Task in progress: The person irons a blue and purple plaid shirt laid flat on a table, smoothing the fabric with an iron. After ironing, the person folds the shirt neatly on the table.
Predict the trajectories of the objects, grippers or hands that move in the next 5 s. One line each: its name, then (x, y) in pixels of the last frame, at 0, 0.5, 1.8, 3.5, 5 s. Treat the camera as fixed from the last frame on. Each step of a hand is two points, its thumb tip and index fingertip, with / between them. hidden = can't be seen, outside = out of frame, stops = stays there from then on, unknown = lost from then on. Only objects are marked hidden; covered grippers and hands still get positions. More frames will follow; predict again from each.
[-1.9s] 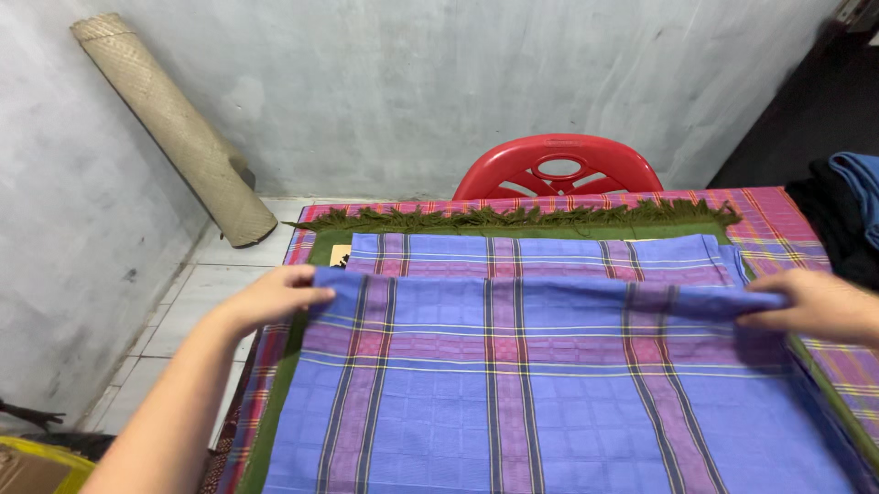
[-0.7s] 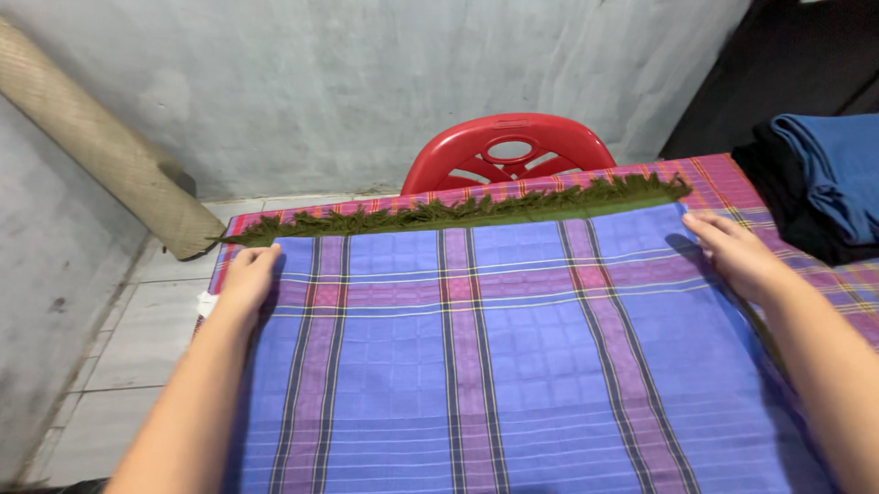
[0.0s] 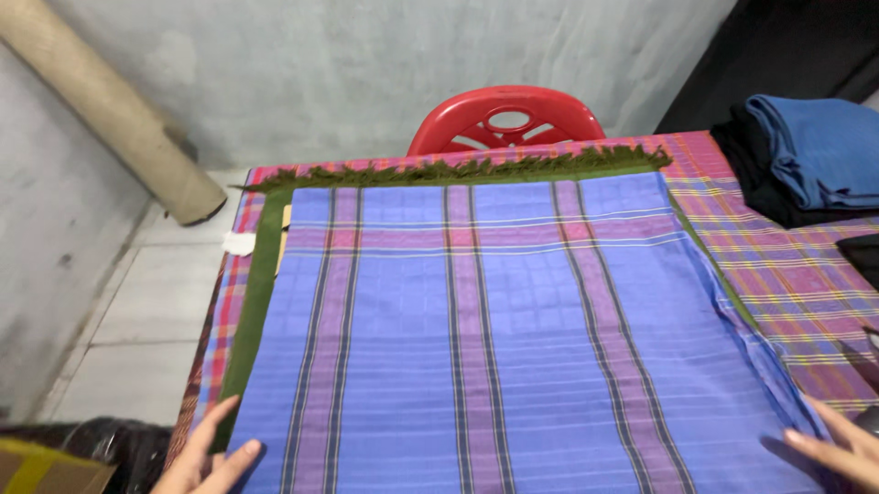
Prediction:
blue and purple plaid cloth: (488, 329) (502, 331) (513, 292) (511, 307) (511, 307)
gray clothes iron: hidden hidden hidden (690, 399) (449, 463)
left hand: (258, 443)/(239, 398) (250, 474)/(224, 472) (259, 417)/(257, 387) (334, 296)/(306, 269) (334, 297)/(307, 267)
right hand: (777, 427)/(775, 387) (798, 432)/(811, 412) (795, 328)/(794, 337) (688, 411)/(708, 395) outside/(446, 460)

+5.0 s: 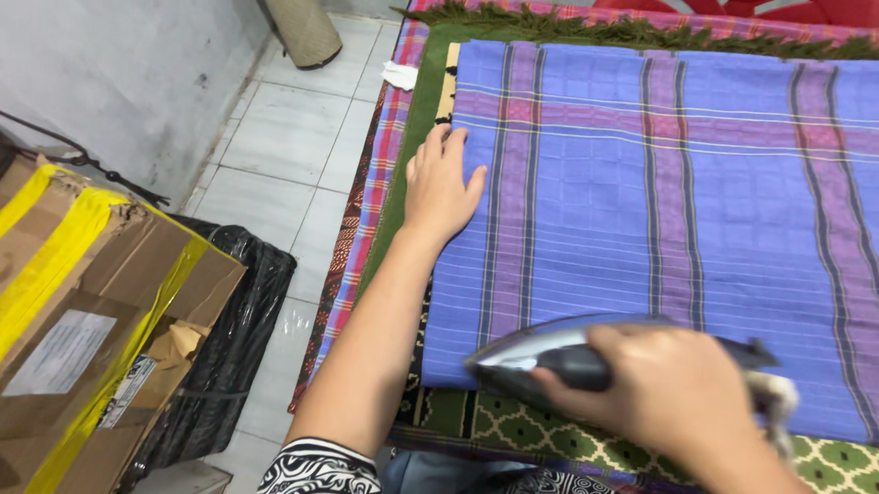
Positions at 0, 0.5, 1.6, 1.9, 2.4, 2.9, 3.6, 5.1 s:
gray clothes iron: (611, 364) (555, 355) (549, 336) (517, 319) (619, 322) (552, 271) (564, 231) (590, 235)
left hand: (482, 169)/(462, 128) (392, 159)/(370, 177) (391, 164)/(361, 187) (387, 162)/(359, 175) (462, 160)/(444, 158) (442, 161)/(432, 162) (451, 174)/(437, 177) (463, 191)/(441, 159)
right hand: (543, 377)/(603, 360) (485, 350)/(541, 332) (481, 323)/(538, 307) (451, 304)/(512, 292) (551, 294)/(614, 289) (487, 246)/(548, 239) (499, 190)/(562, 194) (531, 194)/(596, 206)

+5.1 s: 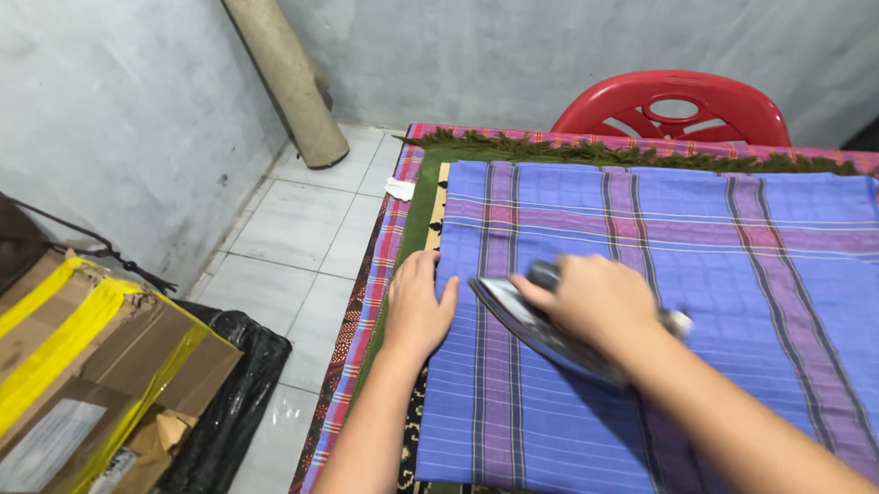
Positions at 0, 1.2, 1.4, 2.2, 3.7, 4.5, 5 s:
gray clothes iron: (566, 318) (639, 366) (626, 331) (584, 317) (499, 218) (509, 213) (530, 251)
left hand: (455, 279)/(436, 251) (480, 304)/(460, 265) (481, 304)/(461, 264) (478, 305)/(461, 266) (443, 243)/(430, 218) stops
right hand: (513, 283)/(569, 293) (585, 325)/(643, 342) (574, 283)/(630, 300) (534, 269)/(584, 284) (453, 175)/(495, 190) (467, 166)/(507, 182) (489, 209)/(531, 221)

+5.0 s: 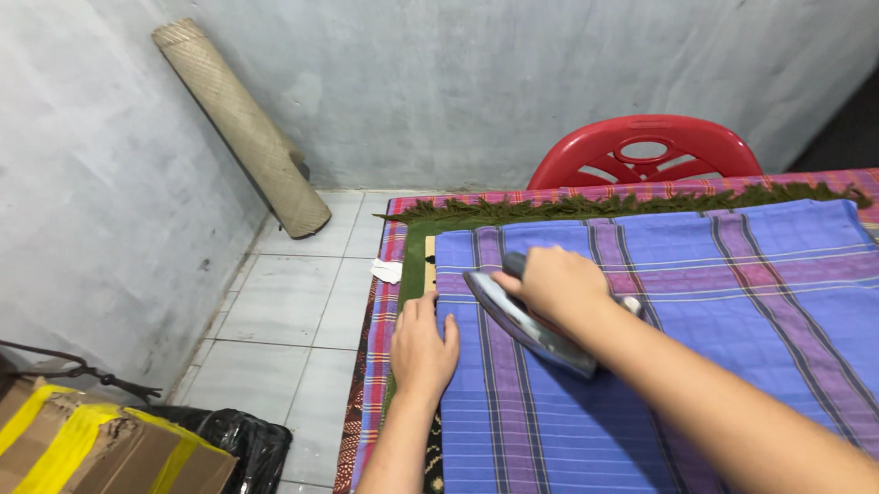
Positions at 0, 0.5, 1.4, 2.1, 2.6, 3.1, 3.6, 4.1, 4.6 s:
gray clothes iron: (543, 313) (560, 296) (583, 302) (585, 302) (579, 269) (608, 322) (659, 388) (683, 443) (675, 473)
left hand: (449, 315)/(433, 292) (490, 333)/(470, 297) (490, 335)/(470, 298) (487, 335)/(467, 298) (487, 334)/(468, 298) (487, 334)/(471, 298) (488, 332)/(469, 299) (487, 331)/(469, 299) (480, 331)/(465, 303)
right hand: (493, 276)/(537, 280) (509, 257)/(556, 263) (535, 261)/(584, 266) (535, 264)/(582, 267) (535, 228)/(576, 234) (560, 277)/(604, 282) (605, 333)/(655, 343) (618, 386)/(677, 395) (608, 437)/(663, 422)

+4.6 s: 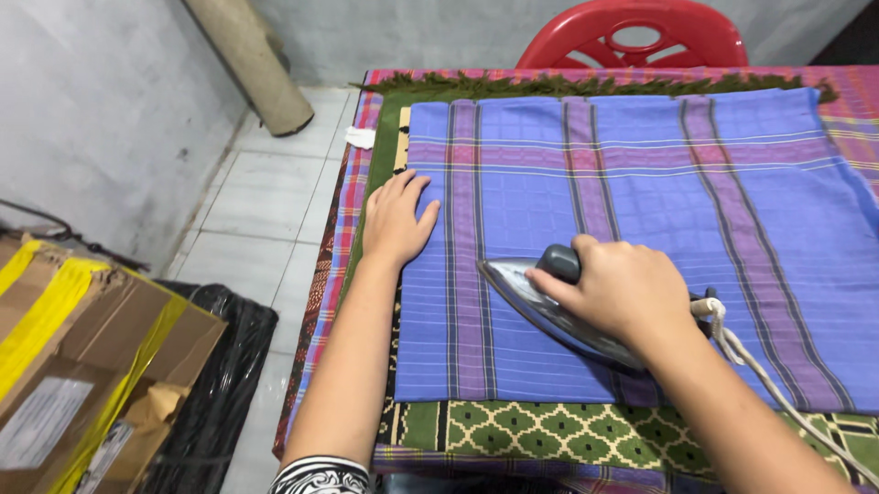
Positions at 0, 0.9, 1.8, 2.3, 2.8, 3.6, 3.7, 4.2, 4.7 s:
gray clothes iron: (588, 309) (513, 338) (534, 360) (666, 380) (570, 327) (690, 328) (678, 307) (675, 281) (690, 324)
right hand: (533, 279)/(587, 271) (462, 351)/(510, 323) (481, 366)/(528, 347) (611, 357)/(659, 345) (519, 315)/(568, 307) (642, 282)/(702, 295) (633, 258)/(694, 272) (632, 235)/(689, 247) (639, 274)/(698, 286)

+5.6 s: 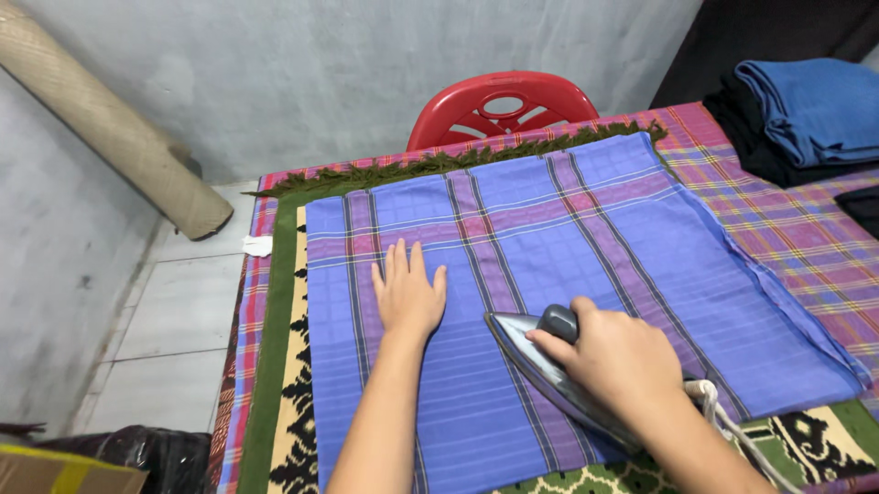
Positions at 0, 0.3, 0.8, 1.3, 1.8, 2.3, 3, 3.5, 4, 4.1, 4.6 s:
gray clothes iron: (580, 370) (538, 309) (500, 236) (496, 223) (500, 219) (504, 226) (516, 217) (513, 245) (527, 285) (530, 292) (547, 303)
right hand: (530, 332)/(581, 326) (494, 276)/(541, 271) (457, 196)/(498, 191) (456, 182)/(494, 180) (463, 175)/(500, 177) (460, 189)/(501, 184) (478, 176)/(517, 175) (470, 208)/(512, 207) (481, 252)/(524, 246) (485, 260)/(529, 252) (501, 264)/(549, 263)

